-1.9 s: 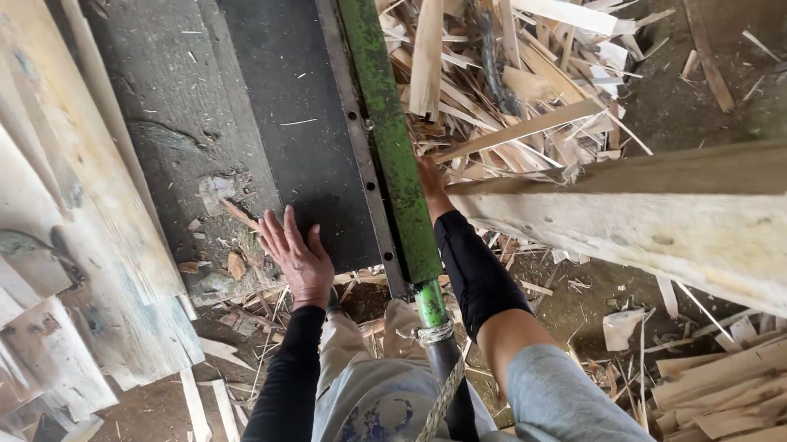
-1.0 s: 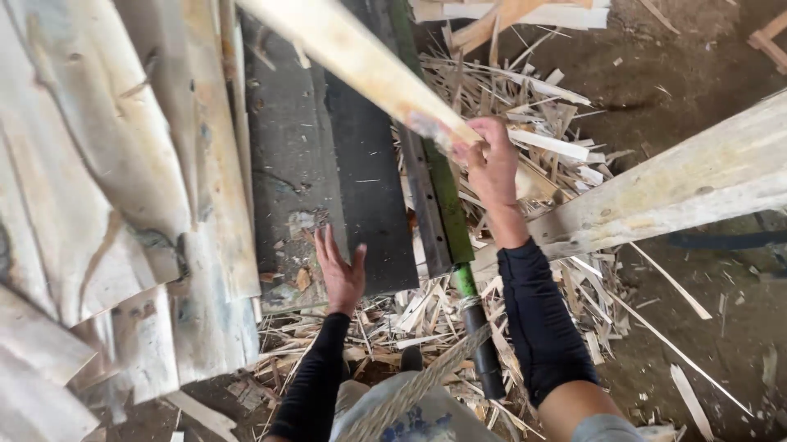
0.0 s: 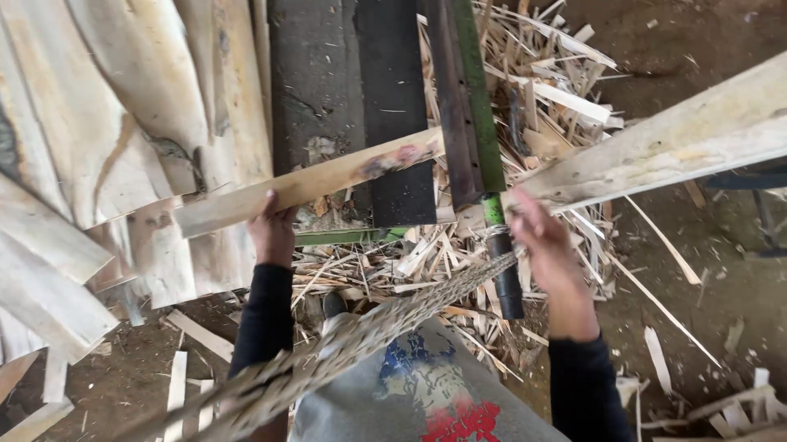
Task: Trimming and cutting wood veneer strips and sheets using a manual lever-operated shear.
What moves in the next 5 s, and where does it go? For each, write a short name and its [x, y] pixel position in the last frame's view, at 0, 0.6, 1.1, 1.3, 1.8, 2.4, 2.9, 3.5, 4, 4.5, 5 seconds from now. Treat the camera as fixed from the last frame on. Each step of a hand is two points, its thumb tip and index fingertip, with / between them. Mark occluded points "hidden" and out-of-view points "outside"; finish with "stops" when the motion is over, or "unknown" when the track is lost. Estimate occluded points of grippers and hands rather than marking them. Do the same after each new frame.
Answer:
green shear lever with blade: [465, 110] [491, 115] [459, 132] [456, 116] [436, 76] stops
short veneer strip: [314, 182] [368, 165] [350, 160] [352, 180] [318, 239] [290, 257] [10, 213] stops
long yellowish veneer strip: [240, 92] [240, 92] [240, 92] [240, 92] [240, 92] [240, 92] [240, 92] [240, 92] [183, 60] outside outside
left hand: [268, 193]/[269, 188] [358, 161]/[352, 161] [354, 156]/[356, 157] [355, 179]/[356, 177] [307, 247]/[310, 238] [288, 289]/[288, 278] [158, 239]/[124, 226] [265, 199]/[240, 174] [196, 198]/[214, 195] [63, 298]/[38, 281] [139, 341]/[126, 325]
right hand: [509, 223]/[517, 189] [509, 269]/[521, 246] [464, 270]/[472, 255] [471, 267]/[478, 258] [394, 274]/[390, 260] [347, 298]/[340, 287] [233, 269]/[231, 248] [375, 288]/[374, 299] [368, 292]/[365, 288] [332, 290]/[329, 281] [229, 148]/[247, 154]

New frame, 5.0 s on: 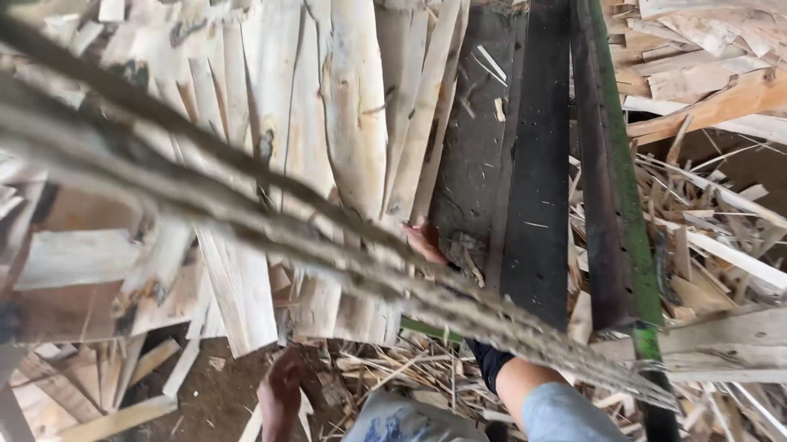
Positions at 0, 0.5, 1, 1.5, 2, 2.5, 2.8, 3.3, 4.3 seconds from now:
green shear lever with blade: [615, 196] [615, 196] [615, 196] [615, 196] [640, 282] [599, 271] [606, 255] [590, 221] [590, 221]
long pale veneer strip: [424, 110] [440, 127] [492, 209] [414, 214] [403, 249] [413, 247] [371, 249] [383, 296] [247, 223]
left hand: [295, 367]/[289, 349] [337, 335]/[336, 322] [481, 263]/[487, 270] [471, 260]/[469, 254] [449, 255]/[443, 251] [452, 253]/[450, 253] [442, 263]/[442, 264] [428, 348]/[423, 337] [256, 297]/[238, 296]
right hand: [400, 227]/[410, 234] [418, 240]/[422, 239] [506, 431]/[501, 433] [624, 376]/[620, 364] outside/[646, 433] [589, 429]/[591, 411] [597, 432]/[599, 414] [506, 433]/[507, 400] [293, 279]/[310, 251]

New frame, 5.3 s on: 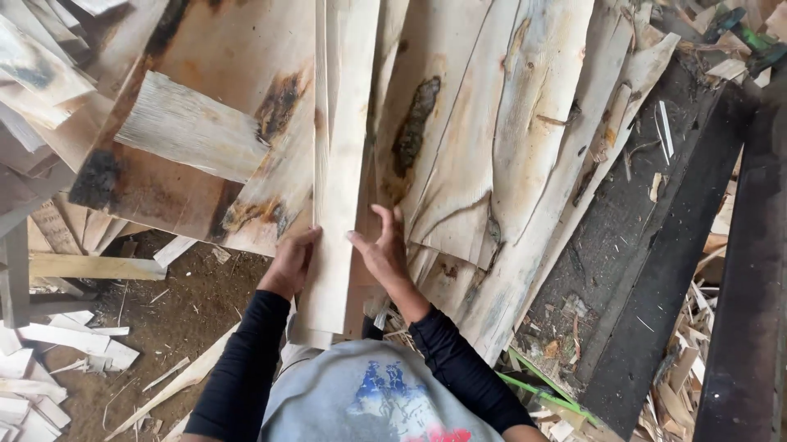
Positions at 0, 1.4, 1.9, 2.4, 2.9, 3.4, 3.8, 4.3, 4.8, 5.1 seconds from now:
long pale veneer strip: [347, 135] [80, 144] outside hidden hidden hidden hidden hidden hidden hidden
bundle of veneer strips: [342, 141] [44, 158] outside hidden hidden hidden hidden hidden hidden hidden
small tapered veneer piece: [197, 128] [197, 128] [197, 128] [197, 128] [197, 128] [199, 100] [179, 124] [207, 160] [100, 108] [204, 155]
veneer sheet with gray oval knot: [406, 117] [406, 117] [406, 117] [406, 117] [406, 117] [406, 117] [406, 117] [406, 117] [403, 131] [414, 138]
left hand: [320, 230]/[330, 234] [72, 240]/[83, 218] outside [176, 282]/[176, 275] [236, 209]/[224, 203] [227, 145]/[233, 149] [180, 163]/[186, 173] [181, 163]/[186, 156] [88, 153]/[98, 174] [163, 153]/[128, 134]
right hand: [350, 238]/[380, 211] [93, 244]/[95, 158] [194, 367]/[184, 335] [243, 312]/[234, 288] [371, 269]/[376, 254] [364, 280]/[364, 268] [388, 276]/[412, 256] [392, 271]/[425, 248] [425, 282]/[433, 279] [437, 294]/[443, 287]

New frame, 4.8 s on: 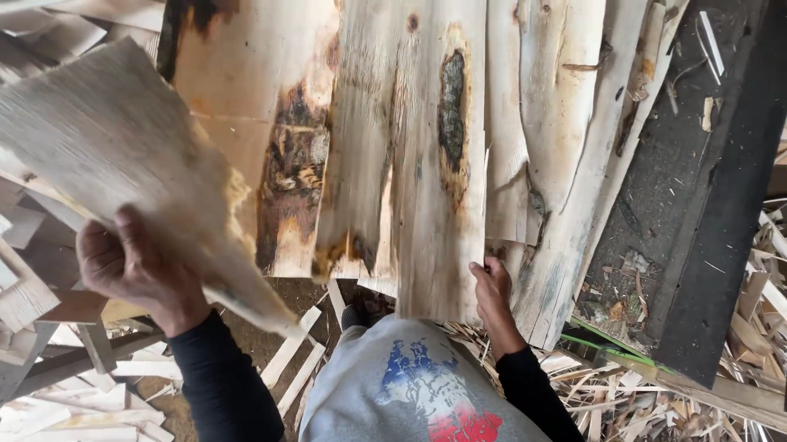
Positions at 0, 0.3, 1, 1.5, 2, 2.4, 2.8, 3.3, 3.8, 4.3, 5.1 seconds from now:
small tapered veneer piece: [123, 166] [232, 190] [274, 318] stops
veneer sheet with gray oval knot: [424, 110] [437, 116] [438, 77] [439, 90] [506, 82] [405, 65] [339, 94] stops
flared veneer sheet with bark streak: [504, 110] [504, 110] [504, 110] [504, 110] [504, 110] [504, 110] [504, 110] [473, 56] [483, 48] [498, 100] [588, 174]
left hand: [122, 211]/[135, 229] [192, 192]/[154, 180] [340, 230]/[325, 222] [363, 244]/[354, 251] [382, 242]/[382, 246] [292, 210]/[294, 205] [271, 221]/[247, 203] [400, 311]/[408, 263] [403, 312]/[403, 270] [405, 308]/[403, 262] [465, 293]/[455, 287]
right hand: [470, 264]/[478, 259] [485, 275]/[489, 266] [465, 264]/[465, 242] [455, 288]/[461, 266] [512, 338]/[519, 317] [441, 269]/[454, 241] [466, 224]/[489, 207] [462, 204]/[467, 208] [475, 173]/[486, 183] [505, 238]/[509, 237] [578, 299]/[592, 323]

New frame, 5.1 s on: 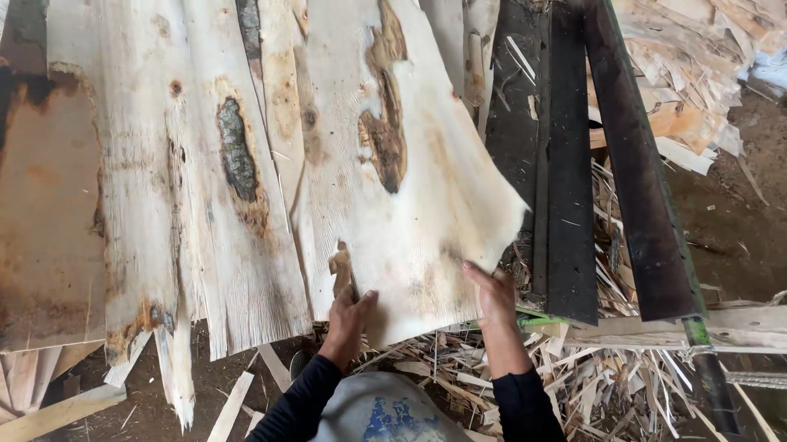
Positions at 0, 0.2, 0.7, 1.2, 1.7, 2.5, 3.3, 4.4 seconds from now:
flared veneer sheet with bark streak: [412, 147] [532, 159] [447, 160] [436, 168] [507, 151] [563, 171] [521, 179] [390, 195]
ragged bark strip: [385, 123] [385, 123] [385, 123] [385, 123] [385, 123] [604, 159] [580, 218] [435, 176]
left hand: [375, 289]/[370, 290] [394, 289]/[381, 281] [307, 269]/[332, 271] [329, 298]/[328, 302] [341, 319]/[344, 317] [356, 328]/[361, 323] [313, 281]/[319, 274] [386, 231]/[379, 222]
right hand: [467, 261]/[485, 277] [480, 263]/[502, 297] [315, 330]/[332, 311] [390, 216]/[422, 198] [446, 200]/[473, 191] [537, 205]/[535, 195] [531, 222]/[542, 213] [471, 199]/[481, 168]

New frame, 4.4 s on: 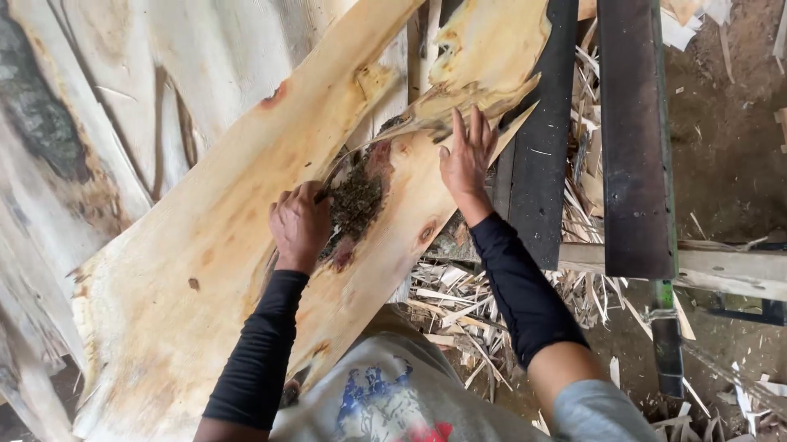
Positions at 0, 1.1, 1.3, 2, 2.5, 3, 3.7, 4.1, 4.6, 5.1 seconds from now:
ragged bark strip: [375, 166] [544, 129] [443, 176] [373, 168] [349, 168] [361, 161] [419, 112] [425, 81] [507, 60] [452, 138]
left hand: [329, 197]/[320, 185] [342, 210]/[325, 191] [332, 224]/[317, 226] [347, 162]/[353, 166] [384, 220]/[378, 195] [398, 237]/[381, 208] [397, 235]/[379, 206] [396, 233]/[378, 203] [383, 226]/[362, 199] [356, 216]/[348, 213]
right hand: [443, 147]/[458, 107] [578, 108]/[577, 101] [478, 170]/[480, 169] [386, 190]/[391, 159] [381, 153]/[381, 148] [388, 112]/[397, 117] [545, 19]/[542, 23] outside [533, 57]/[539, 38] [387, 204]/[381, 177]

